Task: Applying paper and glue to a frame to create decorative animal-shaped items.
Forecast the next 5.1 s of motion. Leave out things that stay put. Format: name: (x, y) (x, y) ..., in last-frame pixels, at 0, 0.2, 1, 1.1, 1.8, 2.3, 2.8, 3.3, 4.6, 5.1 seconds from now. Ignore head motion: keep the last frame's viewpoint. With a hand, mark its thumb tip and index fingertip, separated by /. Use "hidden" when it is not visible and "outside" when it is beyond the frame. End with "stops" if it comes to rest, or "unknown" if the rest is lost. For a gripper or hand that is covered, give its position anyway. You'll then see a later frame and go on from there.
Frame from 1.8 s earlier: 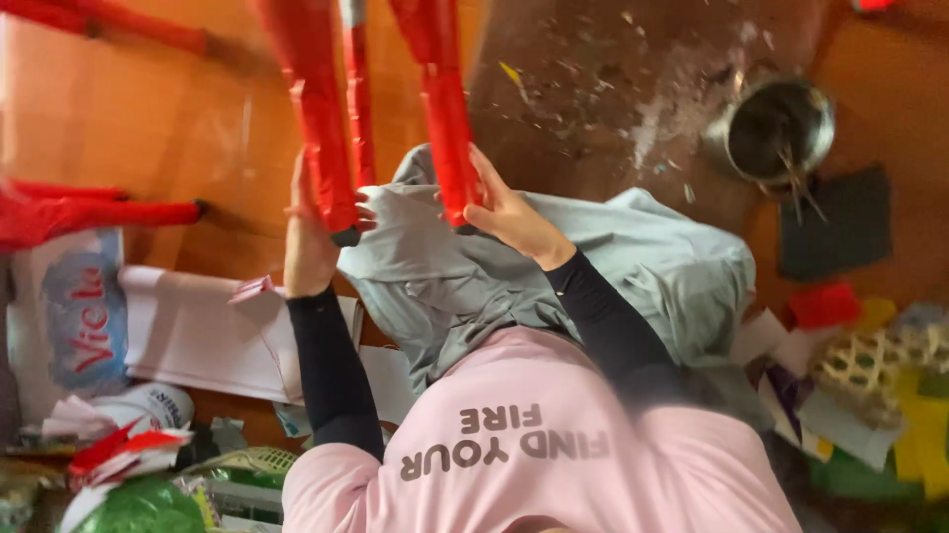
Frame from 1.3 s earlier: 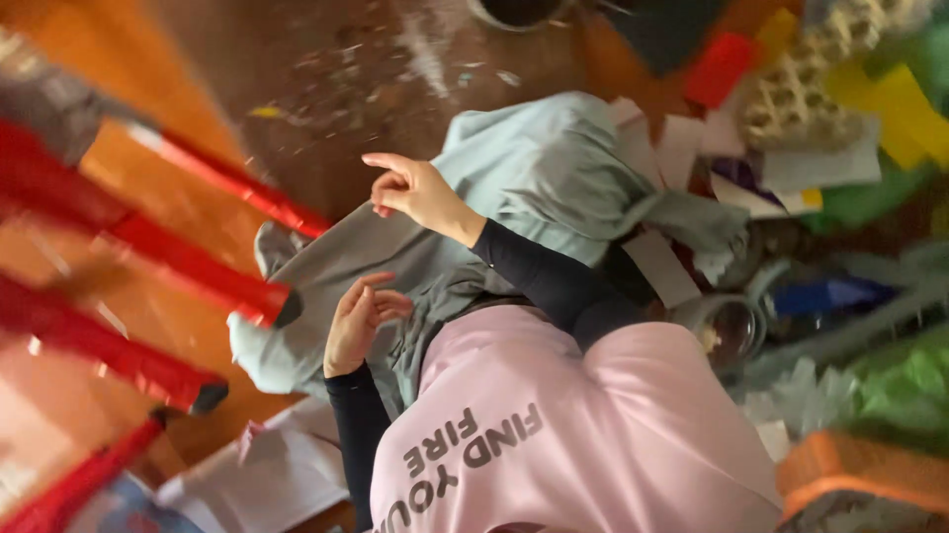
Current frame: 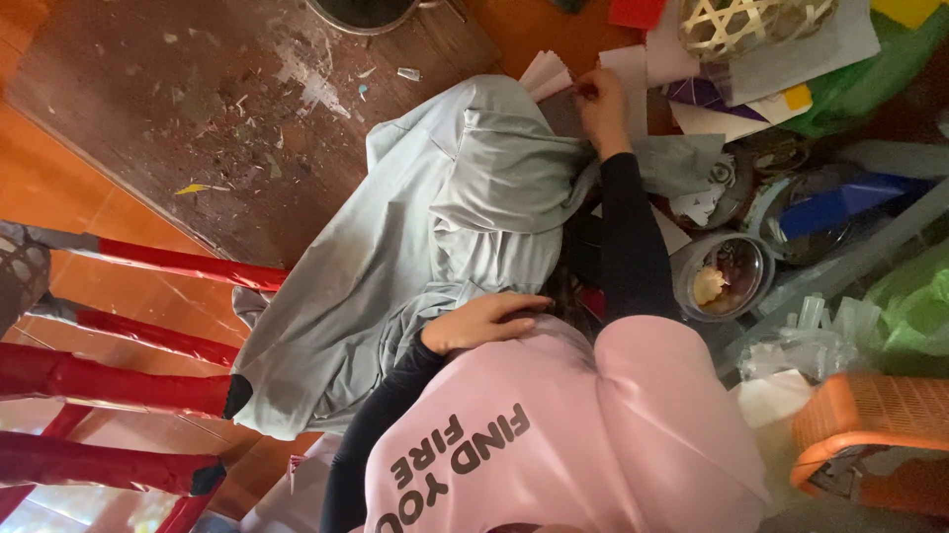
long red-and-white serrated paper strip: (669, 53) (669, 53) (669, 53) (669, 53) (639, 10) (638, 1) (611, 56) (570, 140) (274, 294) (275, 275)
left hand: (531, 324)/(546, 303) (525, 294)/(535, 261) (528, 320)/(544, 303) (509, 310)/(527, 293) (391, 332)/(393, 325) (319, 372)/(336, 359) (379, 280)/(382, 273) (351, 285)/(368, 271) (299, 268)/(345, 235) (342, 239)/(356, 223)
right hand: (575, 95)/(581, 82) (584, 90)/(589, 77) (589, 198)/(594, 195) (606, 196)/(610, 190) (651, 57)/(648, 39) (662, 22)/(664, 20) (517, 70)/(509, 51) (501, 108)/(489, 102) (354, 152)/(347, 146) (342, 177)/(326, 143)

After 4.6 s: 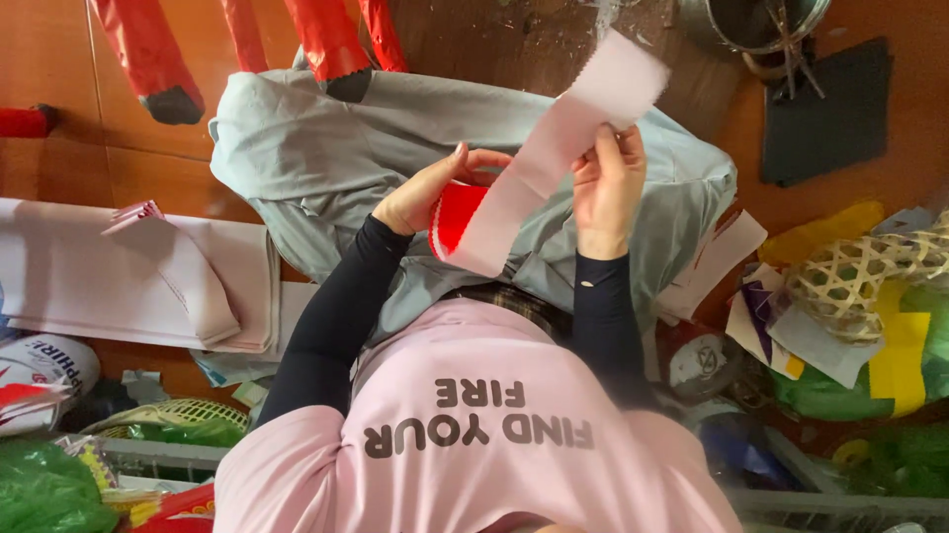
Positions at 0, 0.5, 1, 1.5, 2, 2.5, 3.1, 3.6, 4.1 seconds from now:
long red-and-white serrated paper strip: (531, 170) (520, 152) (522, 151) (524, 146) outside (538, 123) (532, 161) (557, 124) (513, 163)
left hand: (465, 143)/(514, 162) (506, 161)/(521, 162) (518, 139)/(529, 145) (525, 127)/(535, 119) (455, 63)/(502, 78) (524, 134)/(550, 127) (535, 135)/(561, 121) (538, 123)/(563, 128) (502, 75)/(527, 47)
right hand: (603, 128)/(607, 119) (584, 133)/(609, 102) (557, 143)/(560, 136) (550, 140)/(561, 146) (726, 84)/(744, 86) (470, 268)/(460, 255) (545, 218)/(537, 215) (630, 140)/(632, 148) (531, 164)/(541, 122)

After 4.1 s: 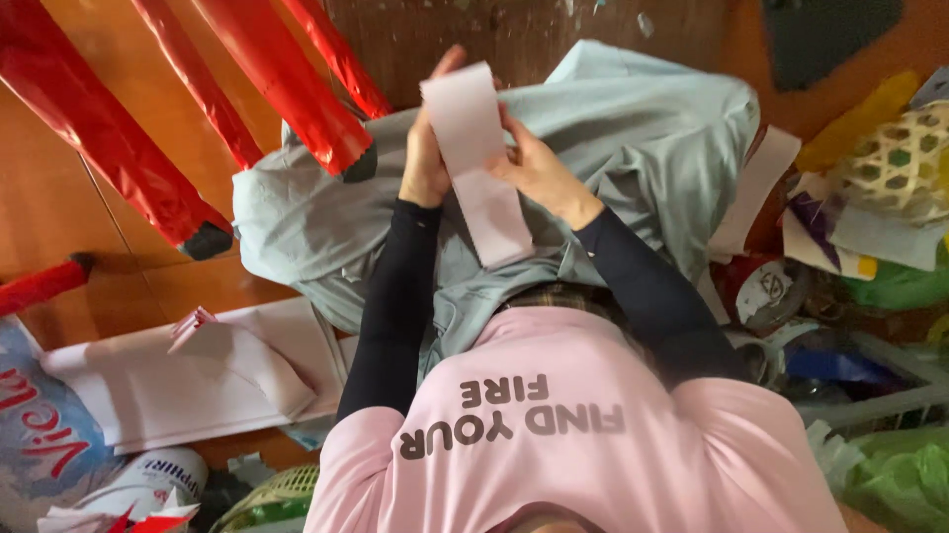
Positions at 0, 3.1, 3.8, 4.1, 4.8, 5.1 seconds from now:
long red-and-white serrated paper strip: (477, 163) (420, 180) (374, 185) (373, 169) stops
bunch of red-and-white paper strips: (728, 186) (728, 186) (728, 186) (728, 186) (728, 186) (693, 146)
left hand: (436, 85)/(454, 49) (397, 127)/(406, 120) (347, 136)/(365, 124) (353, 114)/(369, 106) (358, 120)/(370, 111) (363, 117)/(376, 108)

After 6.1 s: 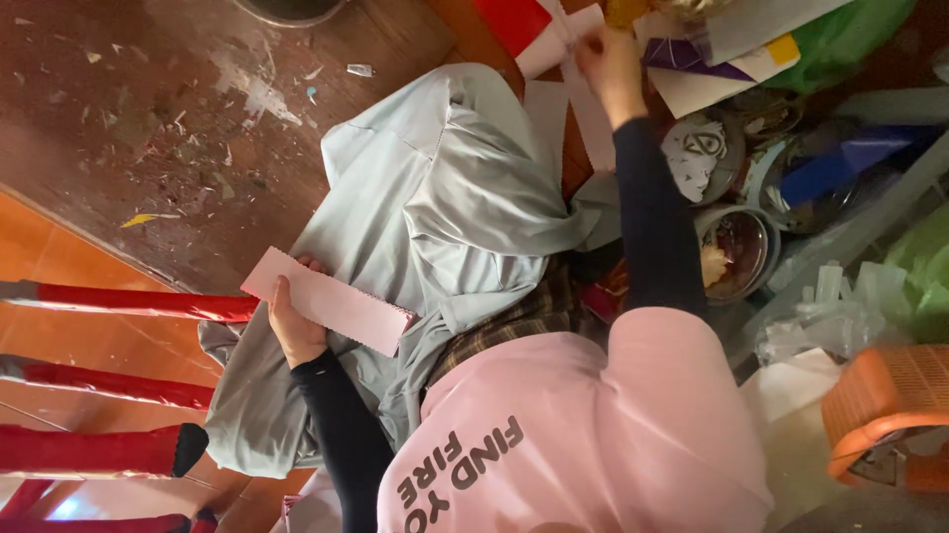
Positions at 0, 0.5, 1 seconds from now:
folded white paper strip: (593, 111) (567, 113) (578, 113)
bunch of red-and-white paper strips: (540, 33) (540, 33) (508, 36)
right hand: (573, 42)/(575, 38) (558, 78)/(567, 72) (549, 25)/(550, 17)

